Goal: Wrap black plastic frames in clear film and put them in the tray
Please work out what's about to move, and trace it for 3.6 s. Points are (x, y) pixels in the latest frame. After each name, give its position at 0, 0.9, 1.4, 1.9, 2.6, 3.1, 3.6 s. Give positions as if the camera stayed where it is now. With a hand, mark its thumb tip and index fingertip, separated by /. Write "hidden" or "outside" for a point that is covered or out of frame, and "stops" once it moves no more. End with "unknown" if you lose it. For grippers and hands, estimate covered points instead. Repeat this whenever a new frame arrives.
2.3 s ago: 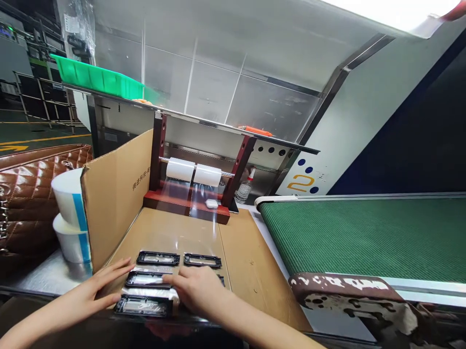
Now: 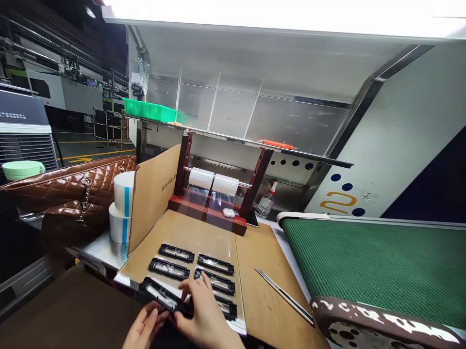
black plastic frame: (165, 297) outside outside outside outside outside outside
right hand: (179, 320)/(177, 293) outside outside outside outside outside outside

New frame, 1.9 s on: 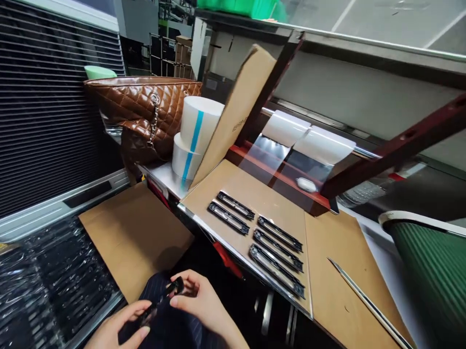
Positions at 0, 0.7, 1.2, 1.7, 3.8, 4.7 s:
black plastic frame: (159, 302) (135, 300) (125, 300) (41, 271) hidden hidden
black plastic frame: (228, 218) (228, 218) (228, 218) (228, 218) (227, 218) (200, 272)
left hand: (145, 325)/(149, 306) (109, 304)/(122, 285) (108, 314)/(117, 293) (58, 261)/(53, 255) unknown
right hand: (168, 305)/(170, 282) (140, 315)/(137, 290) (145, 293)/(144, 285) (175, 284)/(176, 270) (247, 236)/(242, 217) (213, 313)/(217, 298)

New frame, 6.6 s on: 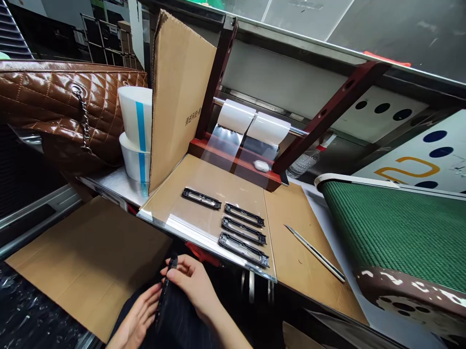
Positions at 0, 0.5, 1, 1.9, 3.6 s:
black plastic frame: (165, 291) (162, 289) (133, 295) outside hidden
left hand: (142, 314)/(155, 288) (157, 303)/(159, 292) (130, 316)/(136, 305) outside unknown
right hand: (166, 273)/(166, 264) (155, 279)/(160, 271) (137, 255)/(138, 261) (166, 263)/(168, 270) (269, 273)/(269, 246)

